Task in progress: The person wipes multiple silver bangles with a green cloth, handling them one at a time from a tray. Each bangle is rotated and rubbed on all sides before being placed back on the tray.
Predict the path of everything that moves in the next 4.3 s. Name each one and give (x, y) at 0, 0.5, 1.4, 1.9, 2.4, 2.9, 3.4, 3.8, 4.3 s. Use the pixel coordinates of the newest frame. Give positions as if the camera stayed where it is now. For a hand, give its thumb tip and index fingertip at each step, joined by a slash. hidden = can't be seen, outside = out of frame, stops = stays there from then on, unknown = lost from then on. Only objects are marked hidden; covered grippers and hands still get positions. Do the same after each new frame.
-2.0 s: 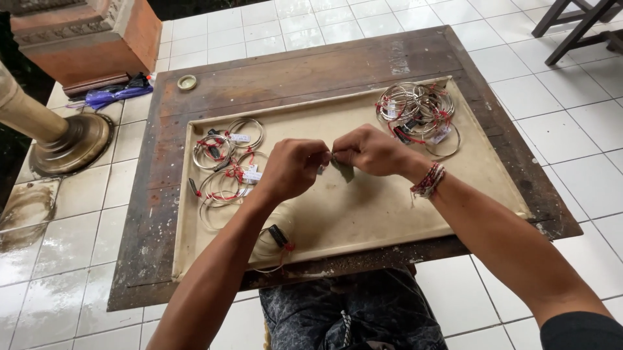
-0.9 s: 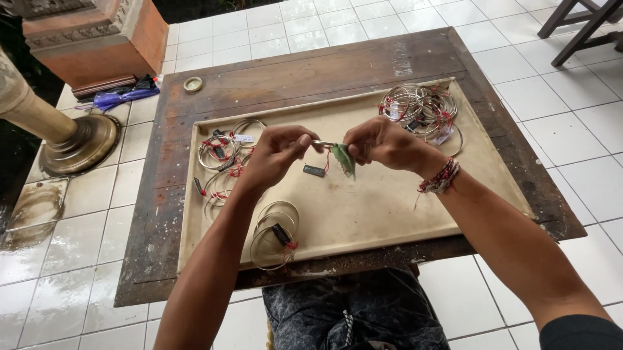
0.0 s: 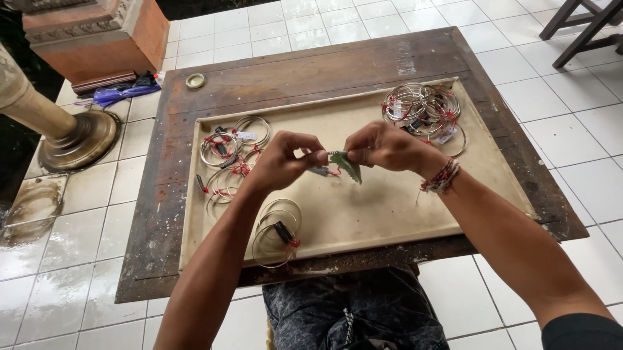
left hand: (330, 158)/(327, 167) (322, 153)/(326, 164) (319, 152)/(322, 167) (317, 149)/(321, 165) (326, 154)/(326, 170) (327, 153)/(330, 167) (322, 148)/(326, 161) (321, 149)/(323, 164) (333, 163)/(331, 172)

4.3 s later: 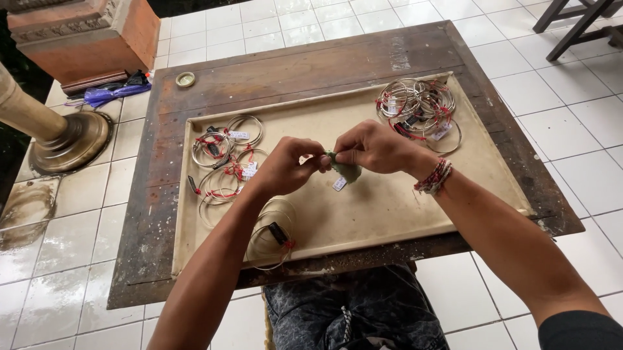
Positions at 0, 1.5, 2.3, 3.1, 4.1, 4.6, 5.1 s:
silver bangle with tag: (326, 157) (326, 145) (331, 147) (337, 146) (341, 135) (336, 142) (334, 146)
green polishing cloth: (346, 169) (340, 137) (328, 139) (332, 137) (332, 126) (335, 126) (334, 137)
left hand: (329, 160)/(327, 170) (321, 153)/(328, 154) (333, 159)/(337, 167) (335, 166)/(344, 167) (334, 156)/(345, 154) stops
right hand: (335, 156)/(337, 168) (335, 128)/(330, 131) (333, 129)/(326, 131) (340, 127)/(330, 125) (339, 115)/(332, 121) (342, 118)/(334, 115) (332, 133)/(323, 128)

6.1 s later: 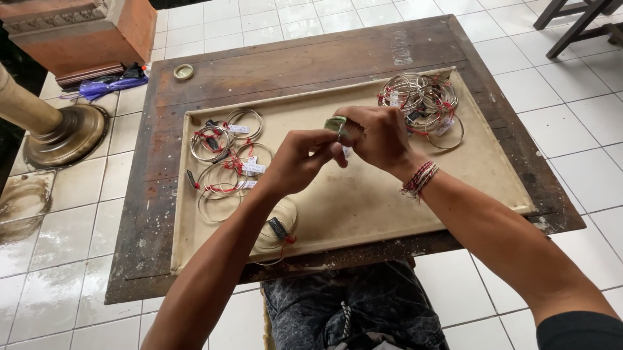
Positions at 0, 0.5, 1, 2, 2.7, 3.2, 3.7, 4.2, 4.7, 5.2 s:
silver bangle with tag: (340, 133) (342, 135) (344, 137) (339, 142) (339, 146) (346, 133) (347, 139) (346, 135) (339, 126) (336, 135)
left hand: (342, 146)/(352, 148) (345, 154)/(348, 166) (343, 151)/(345, 167) (337, 147)/(344, 160) (336, 147)/(344, 158) (343, 148)/(352, 137) (342, 151)/(349, 159) (339, 149)/(348, 156) (329, 139)/(339, 147) (329, 141)/(339, 147)
right hand: (337, 117)/(336, 117) (329, 148)/(324, 128) (342, 118)/(330, 118) (337, 121)/(327, 119) (336, 127)/(325, 123) (342, 112)/(337, 116) (342, 118)/(331, 115) (345, 115)/(333, 111) (344, 110)/(337, 113) (343, 115)/(330, 111)

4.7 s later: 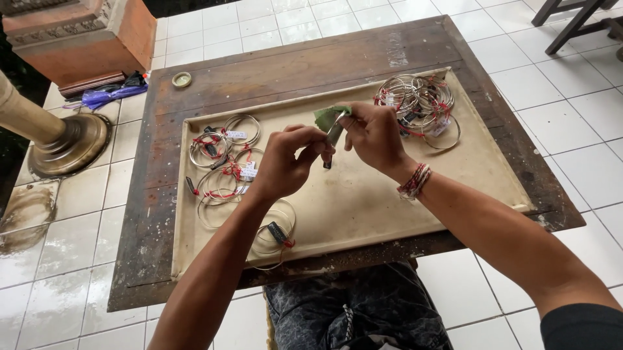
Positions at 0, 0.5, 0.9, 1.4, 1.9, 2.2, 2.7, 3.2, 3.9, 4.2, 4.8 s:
right hand: (339, 114)/(332, 116) (337, 118)/(325, 115) (324, 136)/(312, 125) (333, 118)/(321, 111) (325, 125)/(325, 138) (332, 118)/(329, 128) (334, 125)/(325, 118) (330, 121)/(324, 131) (338, 125)/(326, 121) (335, 123)/(320, 118) (338, 120)/(323, 112)

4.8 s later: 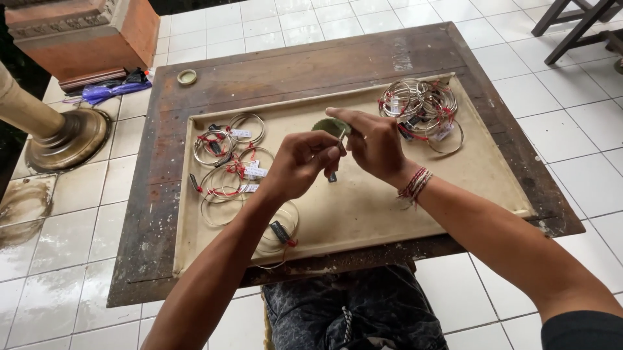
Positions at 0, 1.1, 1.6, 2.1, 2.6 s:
right hand: (344, 121)/(329, 113) (334, 121)/(334, 136) (343, 129)/(332, 126) stops

